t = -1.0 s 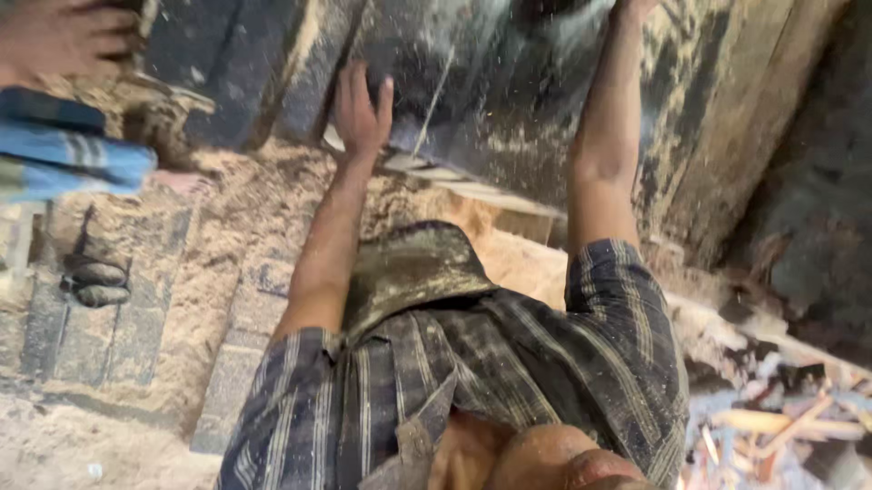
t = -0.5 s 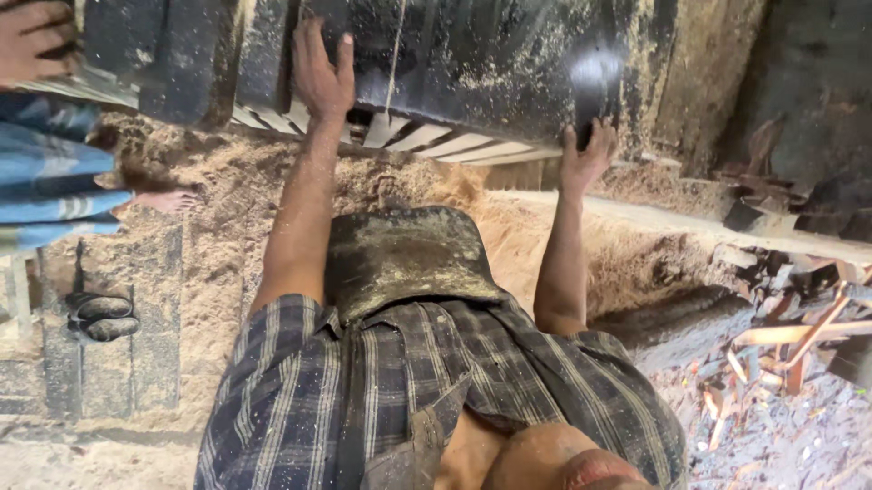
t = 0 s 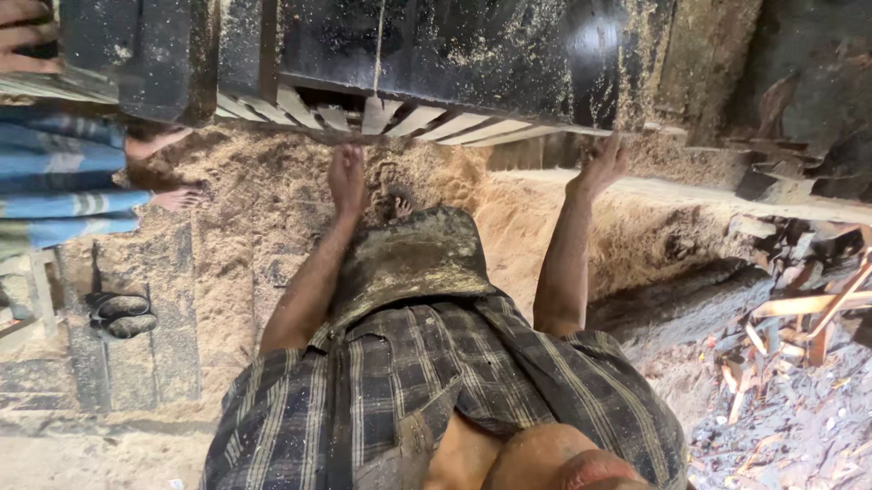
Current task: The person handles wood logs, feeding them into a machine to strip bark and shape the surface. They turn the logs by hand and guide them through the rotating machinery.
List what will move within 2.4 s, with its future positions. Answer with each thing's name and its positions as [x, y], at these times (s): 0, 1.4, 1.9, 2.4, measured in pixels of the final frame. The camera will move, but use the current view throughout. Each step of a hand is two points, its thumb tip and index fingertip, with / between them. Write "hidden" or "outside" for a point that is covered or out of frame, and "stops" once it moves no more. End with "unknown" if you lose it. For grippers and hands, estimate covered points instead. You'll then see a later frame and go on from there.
dark bark-covered log: hidden [466, 185] [456, 202] [473, 195]
left hand: [355, 145]/[357, 149] [404, 250]/[401, 252] [402, 298]/[419, 291] [446, 364]/[399, 271]
right hand: [618, 134]/[617, 131] [496, 249]/[514, 214] [494, 293]/[507, 250] [498, 344]/[521, 272]

